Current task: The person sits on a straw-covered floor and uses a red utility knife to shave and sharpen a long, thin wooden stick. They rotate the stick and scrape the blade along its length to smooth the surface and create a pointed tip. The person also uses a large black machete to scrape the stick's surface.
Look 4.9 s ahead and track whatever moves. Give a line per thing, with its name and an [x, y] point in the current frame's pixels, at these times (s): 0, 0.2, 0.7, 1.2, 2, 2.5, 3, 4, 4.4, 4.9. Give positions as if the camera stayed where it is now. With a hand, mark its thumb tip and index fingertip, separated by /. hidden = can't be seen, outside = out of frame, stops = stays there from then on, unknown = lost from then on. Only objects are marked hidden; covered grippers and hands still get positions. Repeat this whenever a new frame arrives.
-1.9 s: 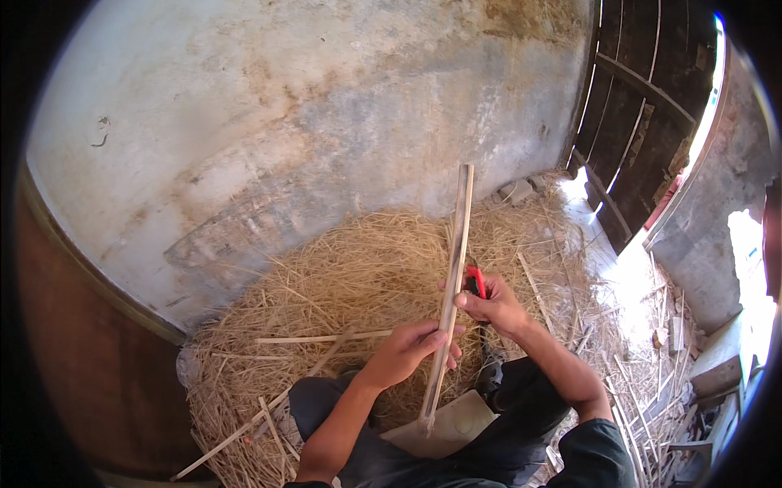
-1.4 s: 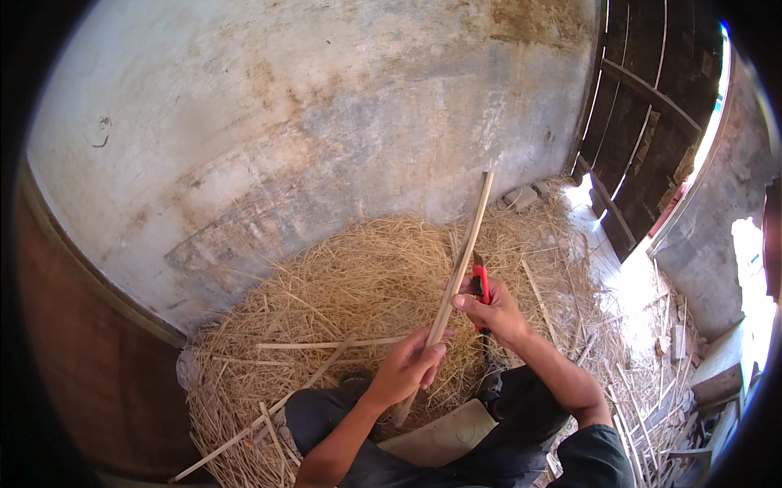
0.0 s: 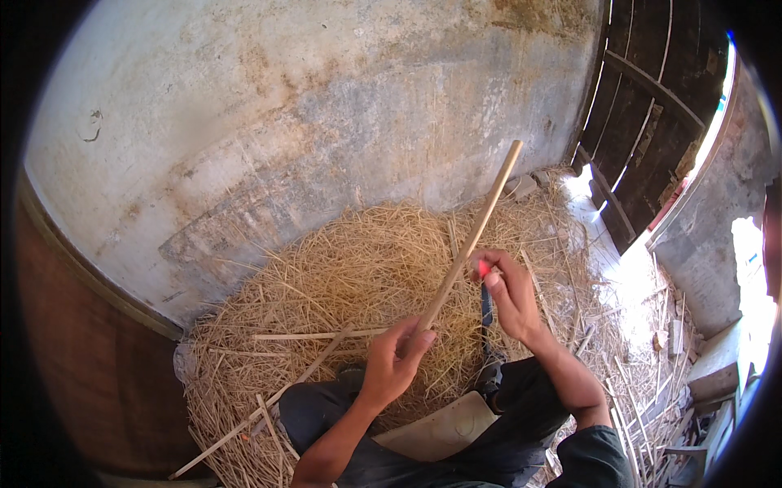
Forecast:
long thin wooden stick: [455, 271] [448, 269] [437, 276] [442, 286] [414, 290] [433, 270] [432, 275] [424, 280] [434, 288] [441, 307]
red utility knife: [486, 271] [453, 314] [439, 319] [465, 289] [458, 290] [455, 306] [437, 323] [434, 330] [450, 300] [504, 254]
left hand: [430, 336]/[427, 324] [424, 332]/[423, 321] [417, 326]/[416, 321] [418, 336]/[420, 341] [391, 337]/[408, 353] [411, 331]/[427, 336] [415, 331]/[420, 337] [412, 343]/[417, 351] [421, 350]/[412, 358] [413, 354]/[414, 359]
right hand: [476, 281]/[474, 261] [449, 321]/[452, 304] [438, 329]/[441, 312] [459, 293]/[463, 281] [463, 291]/[460, 287] [450, 314]/[453, 297] [440, 330]/[440, 315] [429, 340]/[430, 325] [446, 308]/[447, 294] [506, 249]/[508, 249]

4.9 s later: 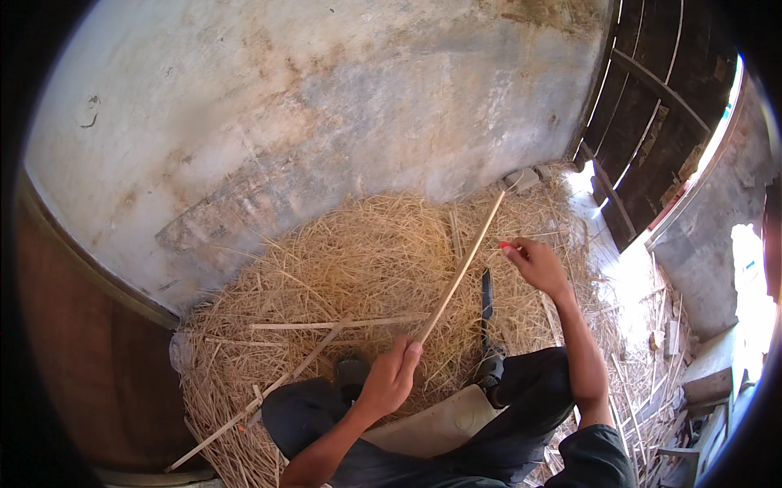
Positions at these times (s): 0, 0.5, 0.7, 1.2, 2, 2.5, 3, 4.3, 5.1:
long thin wooden stick: [446, 299] [438, 272] [434, 276] [438, 293] [448, 288] [465, 288] [448, 282] [434, 292] [444, 277]
red utility knife: [510, 246] [447, 319] [438, 326] [477, 251] [503, 267] [496, 277] [485, 282] [528, 232] [449, 311]
left hand: [416, 347]/[417, 352] [428, 334]/[419, 333] [427, 334]/[418, 332] [428, 349]/[414, 351] [414, 332]/[439, 361] [430, 331]/[458, 342] [424, 327]/[445, 329] [407, 342]/[420, 339] [420, 333]/[422, 330]
right hand: [512, 242]/[513, 242] [443, 327]/[443, 314] [438, 332]/[439, 318] [477, 256]/[474, 247] [485, 271]/[465, 261] [472, 288]/[457, 276] [473, 293]/[469, 272] [520, 236]/[521, 230] [444, 321]/[448, 302]

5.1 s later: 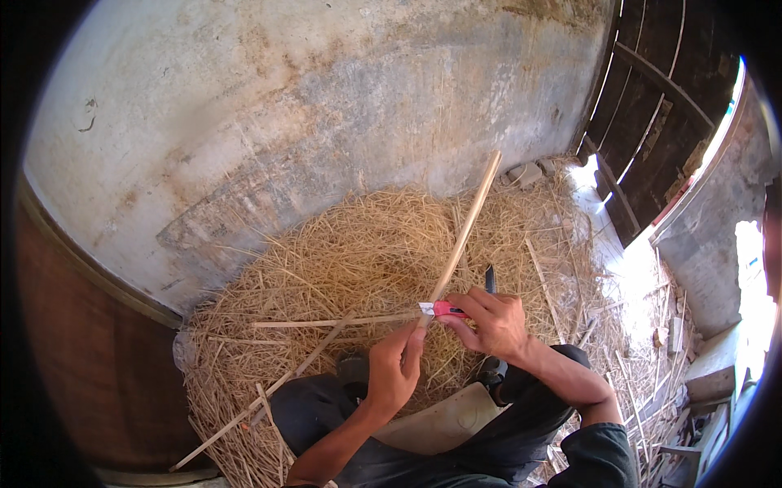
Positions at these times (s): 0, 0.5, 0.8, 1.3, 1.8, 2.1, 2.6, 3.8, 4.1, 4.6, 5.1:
long thin wooden stick: [446, 276] [456, 310] [432, 291] [440, 278] [448, 306] [439, 278] [439, 275] [424, 295] [445, 295] [455, 296] [436, 292]
red utility knife: [451, 310] [537, 216] [499, 259] [443, 316] [558, 211] [457, 304] [445, 313] [488, 277] [508, 254] [500, 266] [476, 289]
left hand: [421, 332]/[424, 329] [424, 354]/[425, 347] [410, 346]/[420, 342] [418, 335]/[418, 322] [417, 351]/[422, 341] [411, 336]/[420, 327] [418, 331]/[417, 316] [413, 331]/[429, 327] [428, 334]/[445, 336] [439, 336]/[445, 338] [425, 329]/[431, 333]
right hand: [446, 320]/[450, 301] [530, 219]/[529, 214] [494, 262]/[494, 250] [439, 326]/[442, 310] [551, 213]/[549, 207] [453, 309]/[455, 295] [440, 323]/[445, 306] [483, 280]/[487, 271] [485, 259]/[474, 254] [468, 278]/[469, 261] [463, 299]/[466, 275]

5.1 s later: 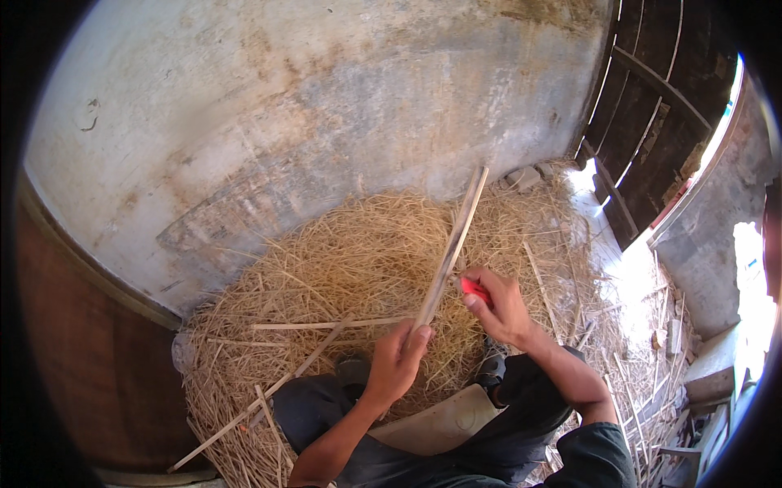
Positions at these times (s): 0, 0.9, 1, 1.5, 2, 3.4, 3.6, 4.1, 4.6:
long thin wooden stick: [435, 293] [433, 308] [447, 317] [423, 299] [424, 307] [423, 316] [421, 309] [423, 306] [415, 319]
red utility knife: [474, 290] [481, 266] [527, 222] [447, 314] [457, 291] [498, 248] [450, 310] [441, 316] [501, 276]
left hand: [424, 330]/[430, 333] [427, 339]/[426, 350] [431, 351]/[430, 360] [415, 332]/[418, 346] [418, 337]/[418, 353] [415, 343]/[415, 361] [413, 336]/[416, 356] [419, 338]/[414, 349] [406, 340]/[407, 358]
right hand: [461, 300]/[464, 277] [477, 267]/[478, 255] [515, 228]/[515, 218] [442, 321]/[442, 305] [458, 290]/[459, 279] [491, 253]/[492, 247] [444, 318]/[444, 304] [439, 323]/[441, 312] [497, 265]/[501, 259]

